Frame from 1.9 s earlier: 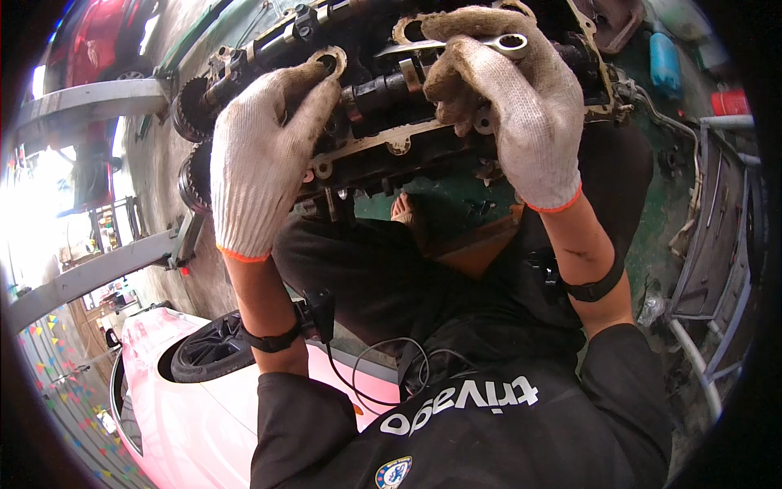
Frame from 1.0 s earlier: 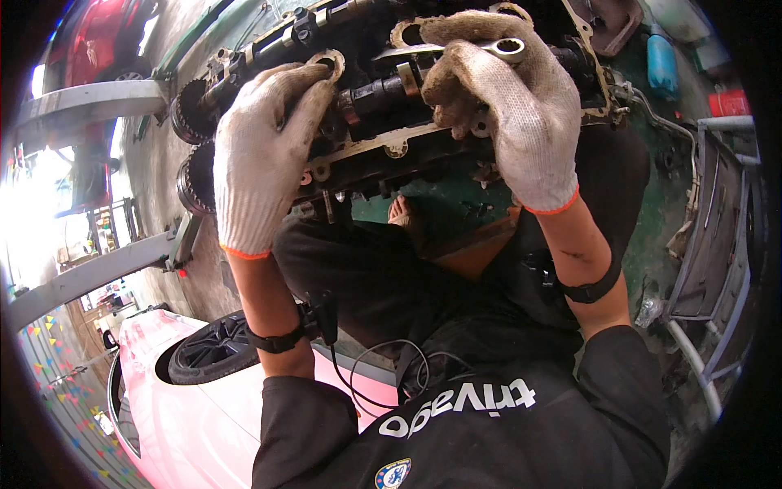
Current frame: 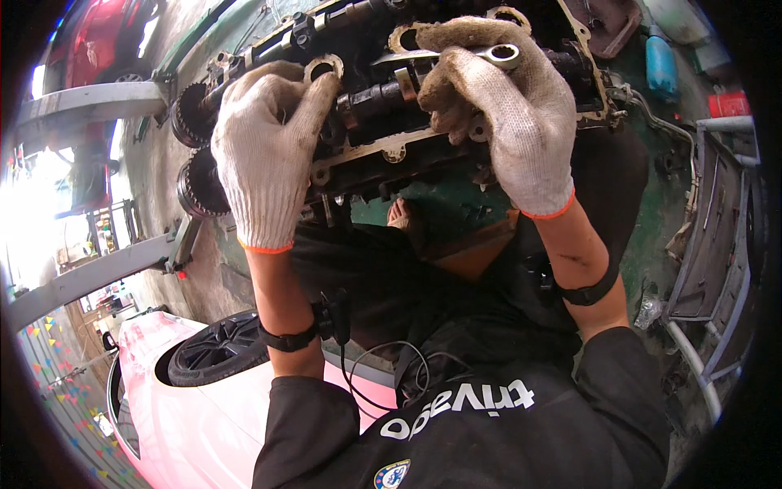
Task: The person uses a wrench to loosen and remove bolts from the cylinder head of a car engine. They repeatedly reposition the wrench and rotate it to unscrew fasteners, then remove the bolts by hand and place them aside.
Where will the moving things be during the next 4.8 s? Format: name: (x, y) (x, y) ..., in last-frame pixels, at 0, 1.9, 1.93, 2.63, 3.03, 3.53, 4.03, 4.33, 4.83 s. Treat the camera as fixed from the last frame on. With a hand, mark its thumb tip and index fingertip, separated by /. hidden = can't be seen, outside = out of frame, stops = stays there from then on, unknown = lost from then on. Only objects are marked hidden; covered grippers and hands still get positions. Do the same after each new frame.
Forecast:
left hand: (328, 90)/(298, 82) (332, 87)/(308, 75) (329, 87)/(308, 73) (328, 94)/(317, 66) (336, 94)/(323, 76) (330, 97)/(315, 80) (319, 82)/(303, 69) (225, 178)/(266, 130) (450, 236)/(459, 212)

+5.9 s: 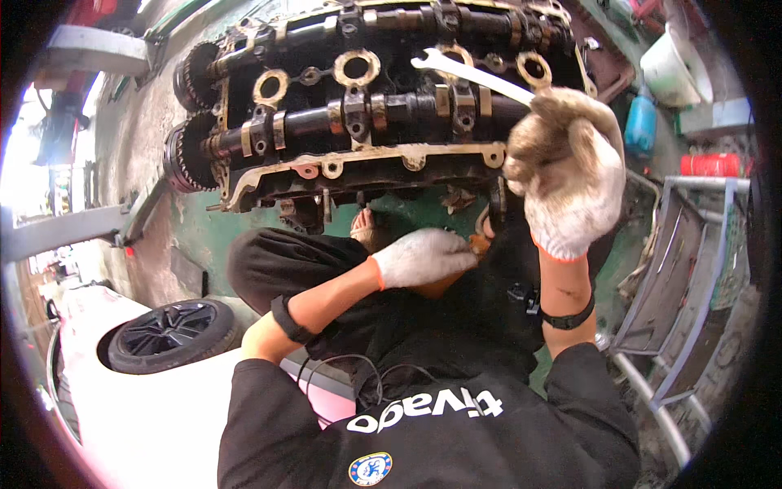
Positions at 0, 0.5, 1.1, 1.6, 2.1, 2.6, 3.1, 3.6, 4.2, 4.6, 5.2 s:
silver combination wrench: (503, 87) (528, 138) (491, 151) (526, 130) (537, 130) (539, 121) (507, 145) (500, 126) (513, 122) (530, 78) (519, 46)
left hand: (464, 265)/(462, 261) (401, 84)/(420, 53) (435, 75)/(457, 66) (446, 82)/(461, 73) (466, 75)/(460, 81) (465, 78)/(460, 84) (451, 79)/(466, 74) (440, 84)/(467, 66) (446, 92)/(457, 83) (434, 90)/(456, 76) (465, 114)/(461, 86)
right hand: (581, 117)/(545, 90) (593, 209)/(566, 169) (514, 207)/(496, 179) (568, 150)/(551, 139) (541, 162)/(542, 124) (563, 155)/(542, 118) (520, 194)/(518, 156) (506, 152)/(513, 117) (531, 117)/(547, 155) (539, 36)/(566, 57) outside

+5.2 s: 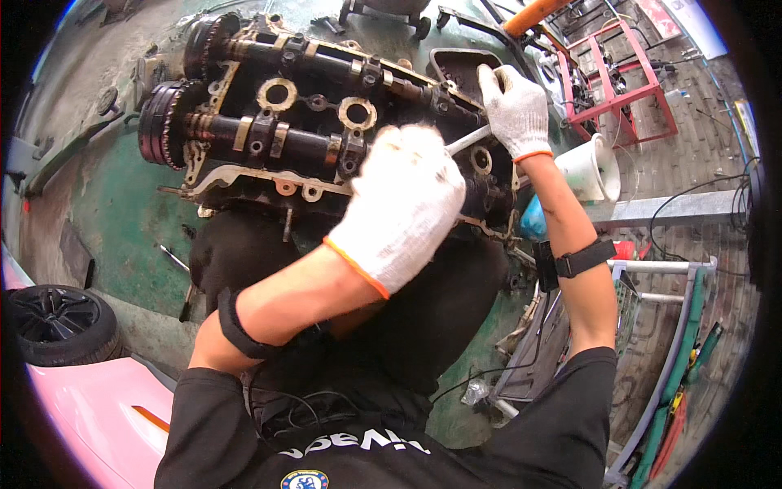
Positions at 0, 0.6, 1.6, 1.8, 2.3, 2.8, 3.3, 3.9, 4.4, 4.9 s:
silver combination wrench: (472, 138) (462, 118) hidden hidden hidden hidden (414, 201) (490, 196) (478, 215) (439, 219)
left hand: (427, 185)/(431, 162) (452, 235)/(454, 188) (477, 245)/(485, 202) (478, 251)/(480, 211) (480, 227)/(494, 195) (485, 233)/(500, 196) (474, 245)/(487, 211) (480, 246)/(489, 209) (432, 120)/(441, 96) (439, 130)/(434, 107)
right hand: (482, 66)/(491, 83) (442, 31)/(449, 42) (343, 78)/(325, 53) (351, 95)/(326, 64) (351, 77)/(353, 58) (321, 163)/(317, 151) (381, 280)/(370, 254) (512, 247)/(506, 224) (508, 260)/(486, 230) (448, 255)/(421, 235)

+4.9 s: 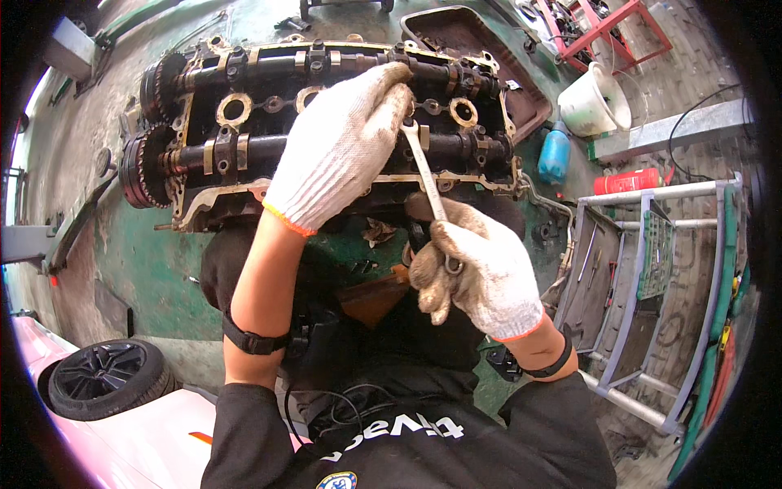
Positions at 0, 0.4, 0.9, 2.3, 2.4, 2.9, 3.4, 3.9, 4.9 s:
silver combination wrench: (430, 187) (451, 167) (470, 108) (383, 183) (391, 187) (454, 154) (459, 91) stops
left hand: (401, 95)/(394, 73) (407, 100)/(405, 83) (397, 90)/(399, 70) (225, 58)/outside (250, 52)/outside (399, 101)/(411, 76) (382, 71)/(391, 44) (219, 57)/(210, 15) (362, 63)/(364, 37)
right hand: (445, 223)/(418, 208) (475, 186)/(455, 179) (505, 84)/(495, 89) (363, 244)/(336, 213) (375, 253)/(345, 226) (490, 200)/(479, 169) (491, 56)/(485, 44) (315, 92)/(310, 67) (478, 38)/(477, 45)

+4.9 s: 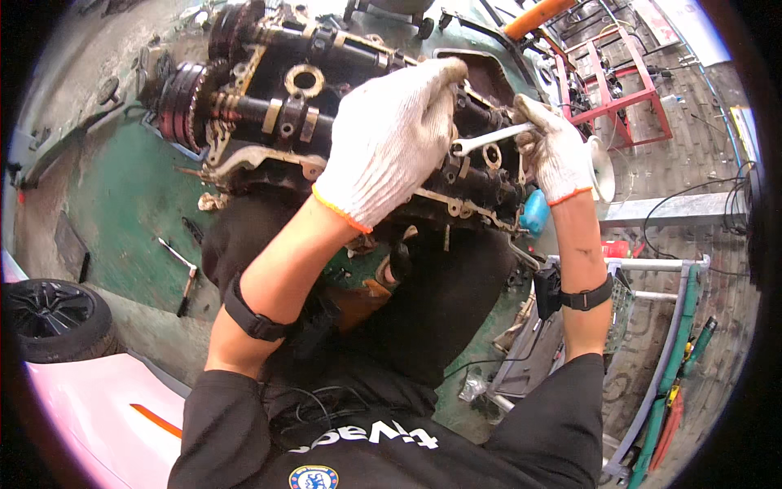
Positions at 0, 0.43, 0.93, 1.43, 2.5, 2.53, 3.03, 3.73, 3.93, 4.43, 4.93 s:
silver combination wrench: (496, 136) (473, 107) (481, 134) (488, 164) (611, 267) (613, 256) (553, 210) (534, 198) (537, 195) stops
left hand: (448, 88)/(452, 66) (445, 89)/(447, 67) (357, 32)/outside (431, 60)/(435, 37) (445, 150)/(437, 136) (444, 150)/(435, 135) (445, 149)/(429, 129) (449, 149)/(453, 135) (451, 147)/(450, 136) (458, 150)/(442, 130) (446, 145)/(434, 128)
right hand: (522, 96)/(518, 102) (471, 53)/(473, 58) (407, 122)/(412, 102) (544, 191)/(529, 176) (662, 252)/(658, 239) (659, 249)/(656, 230) (590, 214)/(587, 195) (576, 200)/(568, 184) (578, 199)/(571, 186) (575, 198)/(568, 185) (576, 197)/(568, 181)

